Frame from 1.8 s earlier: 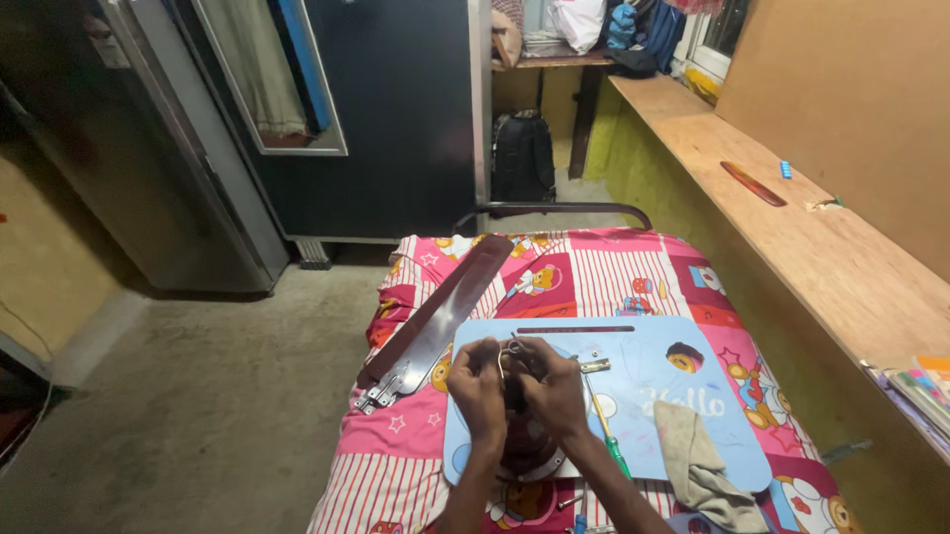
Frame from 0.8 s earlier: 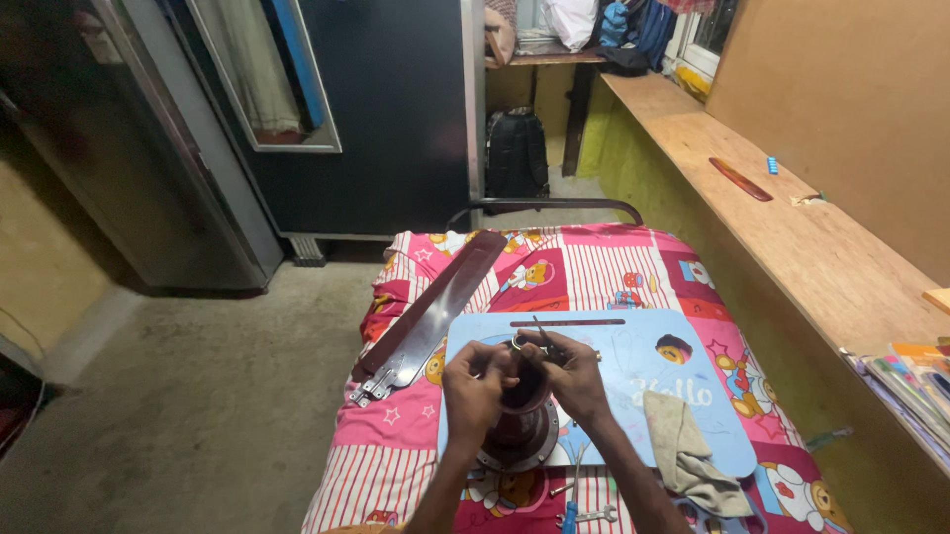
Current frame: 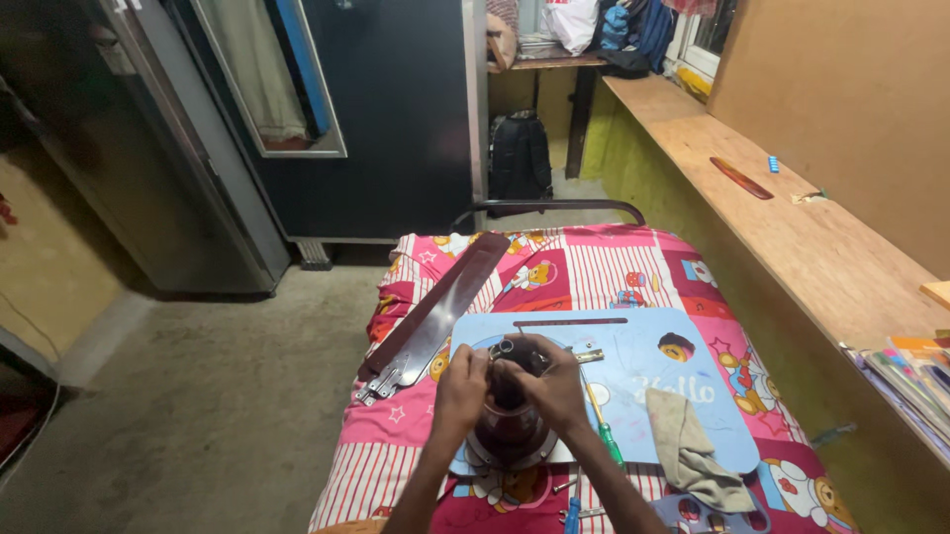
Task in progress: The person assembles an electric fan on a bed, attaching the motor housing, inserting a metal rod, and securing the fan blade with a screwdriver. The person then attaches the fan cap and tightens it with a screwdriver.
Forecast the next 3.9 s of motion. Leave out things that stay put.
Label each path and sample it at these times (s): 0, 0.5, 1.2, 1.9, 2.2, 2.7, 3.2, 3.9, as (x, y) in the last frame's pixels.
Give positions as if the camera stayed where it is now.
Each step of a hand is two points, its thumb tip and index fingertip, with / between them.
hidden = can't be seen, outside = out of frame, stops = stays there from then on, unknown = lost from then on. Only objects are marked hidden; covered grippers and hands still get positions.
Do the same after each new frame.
maroon fan motor with downrod and canopy: (509, 418) (506, 417) (502, 418) (492, 419) (501, 413) (512, 403) (511, 390) (515, 384)
small dark screwdriver: (530, 346) (531, 352) (524, 352) (514, 362) (553, 357) hidden hidden hidden
metal shackle bracket: (589, 356) (589, 356) (589, 356) (589, 356) (587, 357) (585, 357) (584, 358) (568, 342)
left hand: (482, 348)/(481, 368) (483, 370)/(477, 362) (494, 361)/(486, 362) (496, 360)/(491, 339) (507, 362)/(500, 338) (500, 356)/(496, 343) (480, 348)/(498, 341) (507, 340)/(509, 327)
right hand: (503, 364)/(505, 341) (505, 357)/(501, 338) (500, 367)/(497, 351) (491, 379)/(501, 367) (532, 361)/(529, 348) (514, 321)/(510, 311) (604, 354)/(596, 342) (568, 355)/(557, 358)

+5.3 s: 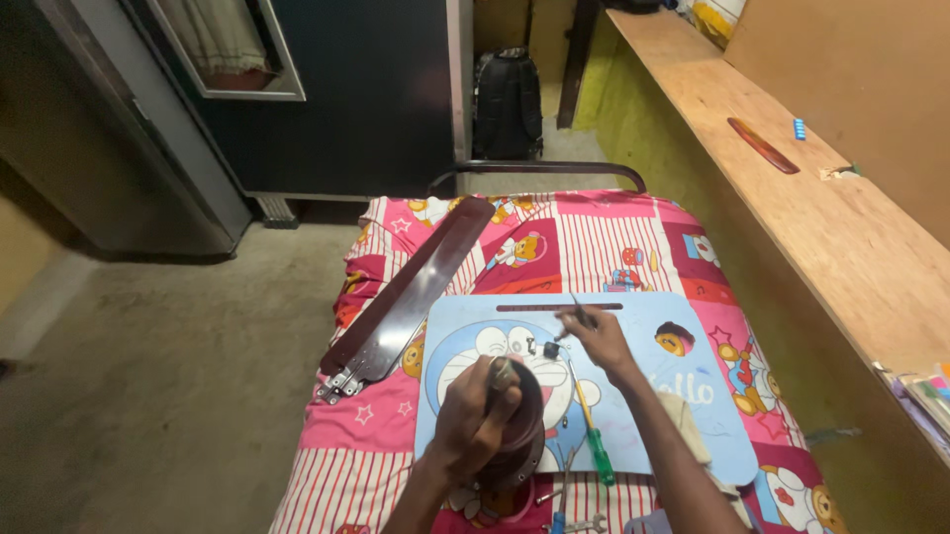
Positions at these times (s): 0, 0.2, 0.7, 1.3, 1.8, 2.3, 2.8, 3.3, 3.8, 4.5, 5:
maroon fan motor with downrod and canopy: (514, 430) (508, 419) (505, 422) (497, 457) (493, 458) (494, 455) (494, 452) (495, 451) (492, 448) (484, 405) (485, 414)
small dark screwdriver: (582, 313) (568, 344) (566, 313) (552, 340) (553, 368) (535, 345) (553, 344) (552, 409) (578, 442) (568, 345) (563, 365)
metal shackle bracket: (502, 372) (487, 377) (490, 367) (510, 370) (509, 368) (501, 360) (498, 356) (489, 353) (460, 367) stops
black rubber bushing: (551, 350) (552, 351) (532, 310) (512, 351) (517, 366) (500, 352) (500, 346) (490, 341) (462, 354) stops
small metal bolt: hidden hidden hidden hidden hidden hidden hidden (560, 343) (560, 343) (560, 343) (527, 354)
left hand: (516, 387)/(510, 379) (510, 380)/(501, 382) (506, 369)/(494, 367) (520, 392)/(511, 375) (522, 388)/(513, 367) (511, 383)/(511, 351) (512, 373)/(505, 352) (502, 370)/(498, 362) (482, 379)/(480, 374) (486, 355)/(474, 357) (485, 359)/(473, 361)
right hand: (562, 318)/(557, 314) (553, 349)/(554, 337) (536, 327)/(536, 302) (520, 369)/(508, 339) (522, 385)/(509, 358) (515, 372)/(497, 344) (522, 356)/(507, 330) (538, 412)/(523, 388) (568, 447)/(569, 440) (561, 349)/(566, 343) (536, 360)/(537, 354)

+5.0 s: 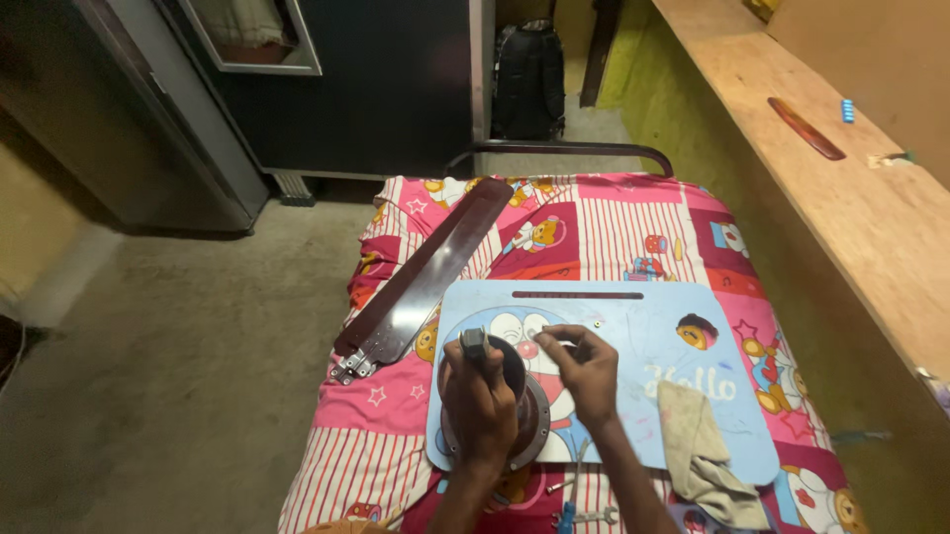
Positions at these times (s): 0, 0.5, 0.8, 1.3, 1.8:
maroon fan motor with downrod and canopy: (493, 400) (492, 421) (497, 424) (492, 426) (491, 432)
small dark screwdriver: (574, 350) (565, 390) (569, 395) (578, 380) (576, 390)
metal shackle bracket: (475, 350) (498, 364) (499, 364) stops
black rubber bushing: (473, 340) (498, 354) (499, 352) stops
small metal bolt: (537, 338) (519, 358) (520, 365) (522, 363) hidden
left hand: (494, 345)/(481, 346) (514, 366)/(498, 368) (515, 369)/(499, 363) stops
right hand: (547, 345)/(548, 338) (526, 375)/(525, 357) (529, 385)/(524, 366) (538, 375)/(528, 366) (530, 375)/(526, 362)

